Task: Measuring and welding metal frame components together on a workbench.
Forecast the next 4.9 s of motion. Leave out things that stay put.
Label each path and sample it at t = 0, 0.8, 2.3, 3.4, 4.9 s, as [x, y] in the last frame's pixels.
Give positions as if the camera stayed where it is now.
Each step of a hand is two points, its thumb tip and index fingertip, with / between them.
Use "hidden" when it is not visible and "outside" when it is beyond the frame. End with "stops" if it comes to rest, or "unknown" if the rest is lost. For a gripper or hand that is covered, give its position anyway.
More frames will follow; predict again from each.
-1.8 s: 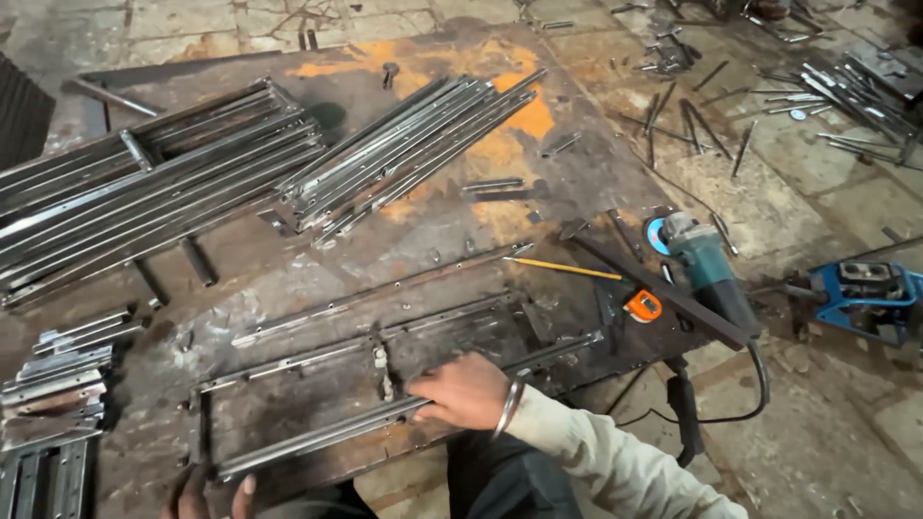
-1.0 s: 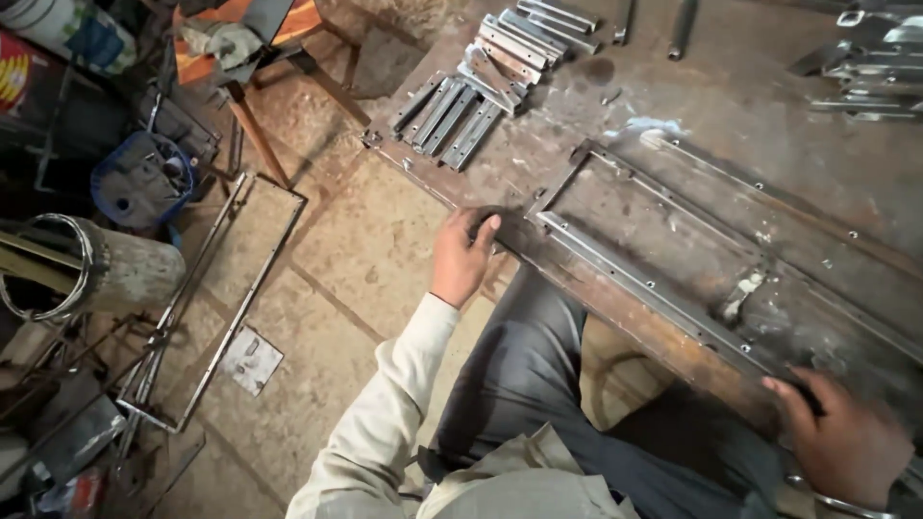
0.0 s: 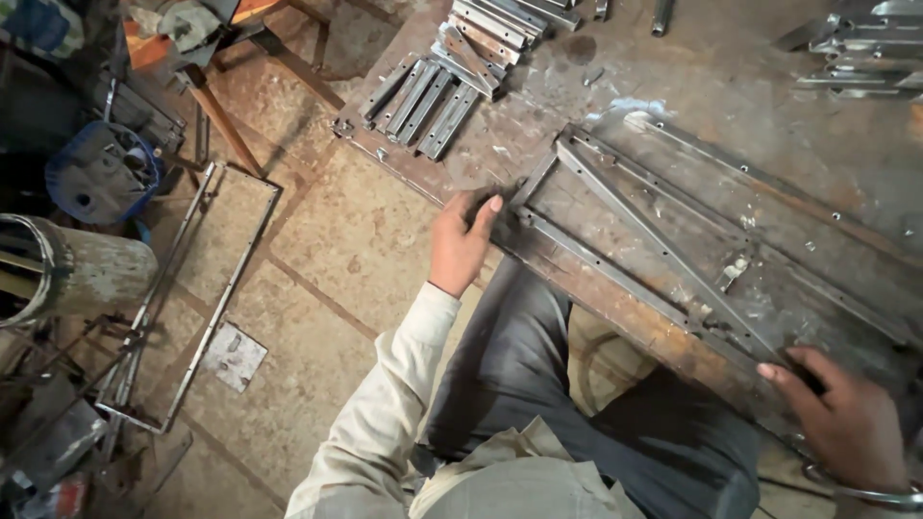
long shiny drilled steel bar: [714, 300] [772, 243] [720, 236] [754, 241] [759, 251]
long rusty drilled steel bar: [825, 213] [825, 213] [825, 213] [825, 213] [840, 242]
left hand: [497, 202]/[491, 192] [579, 124]/[562, 123] [563, 120]/[550, 111] [563, 117]/[546, 112] outside
right hand: [769, 377]/[793, 359] [795, 267]/[818, 253] [879, 224]/outside outside [891, 274]/[921, 255]

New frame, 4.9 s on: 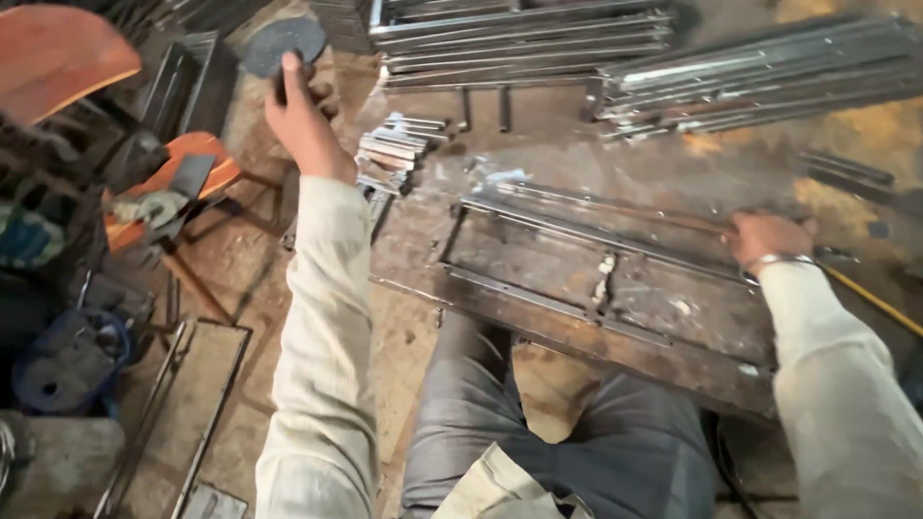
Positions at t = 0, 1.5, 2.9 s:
long rusty drilled steel bar: [663, 219] [576, 309] [601, 311]
left hand: [289, 61]/[299, 62] [523, 307]/[517, 286] [427, 256]/[423, 262]
right hand: [721, 237]/[734, 219] [745, 368]/[756, 353] [814, 391]/[829, 390]

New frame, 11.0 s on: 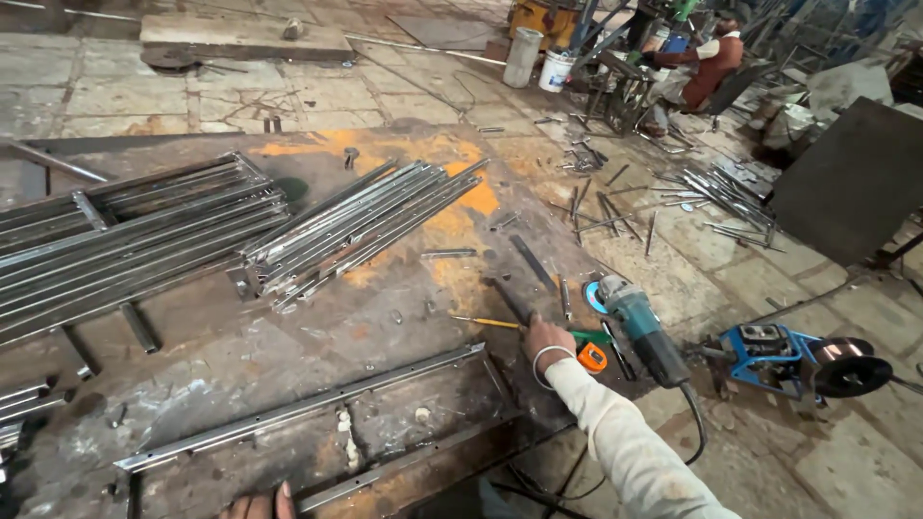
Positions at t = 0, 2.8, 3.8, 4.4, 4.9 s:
long rusty drilled steel bar: [404, 461] hidden [368, 501] [405, 479] [405, 479]
short mitred steel piece: [565, 298] [576, 317] [574, 327] [568, 337] [573, 319]
hammer with dark metal handle: [531, 326] [553, 342] stops
right hand: [522, 329]/[536, 324] [579, 328]/[572, 340] [579, 328]/[578, 343] [582, 349]/[582, 358] [582, 320]/[584, 336]

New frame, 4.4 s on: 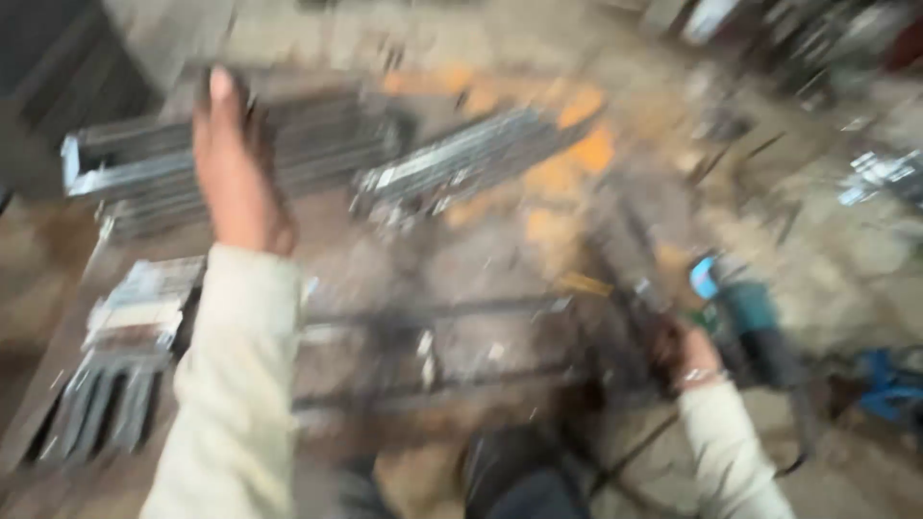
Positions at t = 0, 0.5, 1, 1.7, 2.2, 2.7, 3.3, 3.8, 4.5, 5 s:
long rusty drilled steel bar: [433, 394] [433, 394] [438, 379] [454, 369] [443, 377] [439, 377] [428, 387] [427, 388] [428, 391] [419, 393]
short mitred steel piece: [649, 303] [659, 284] [640, 278] [639, 265] [630, 265] [643, 268] [541, 362] [537, 358] [584, 329] [579, 327]
left hand: [226, 98]/[229, 72] [438, 356]/[421, 338] [452, 397]/[441, 370] [390, 398]/[374, 374] [398, 396]/[368, 383] [400, 394]/[374, 374] [396, 399]/[370, 379] [394, 399]/[369, 378] [406, 393]/[380, 376] [403, 394]/[378, 378]
right hand: [663, 319]/[660, 327] [669, 288]/[667, 305] [659, 281]/[660, 281] [647, 353]/[659, 344] [636, 275]/[650, 279] [643, 277]/[649, 277] [555, 374]/[532, 360] [547, 363]/[526, 359] [589, 322]/[607, 320] [580, 323]/[599, 319]

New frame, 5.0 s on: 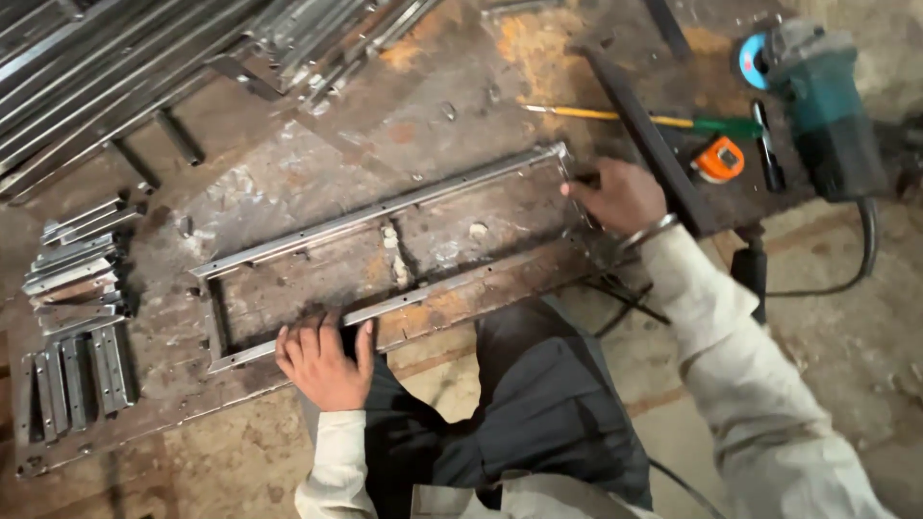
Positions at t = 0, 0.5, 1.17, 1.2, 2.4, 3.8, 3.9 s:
short mitred steel piece: [574, 190] [567, 183] [551, 181] [550, 180] [569, 188] stops
hammer with dark metal handle: [642, 137] [642, 137] [642, 137] [642, 137] [642, 137] [627, 122] [620, 116]
left hand: [369, 321]/[336, 310] [377, 314]/[343, 297] [496, 178]/[478, 162] [496, 175]/[479, 161] [404, 260]/[379, 221] [326, 306]/[284, 290] [341, 297]/[298, 281]
right hand: [570, 190]/[595, 178] [571, 194]/[593, 180] [557, 193]/[583, 185] [558, 193]/[583, 186] [600, 176]/[631, 164] [598, 119]/[629, 113] [587, 112]/[614, 100]

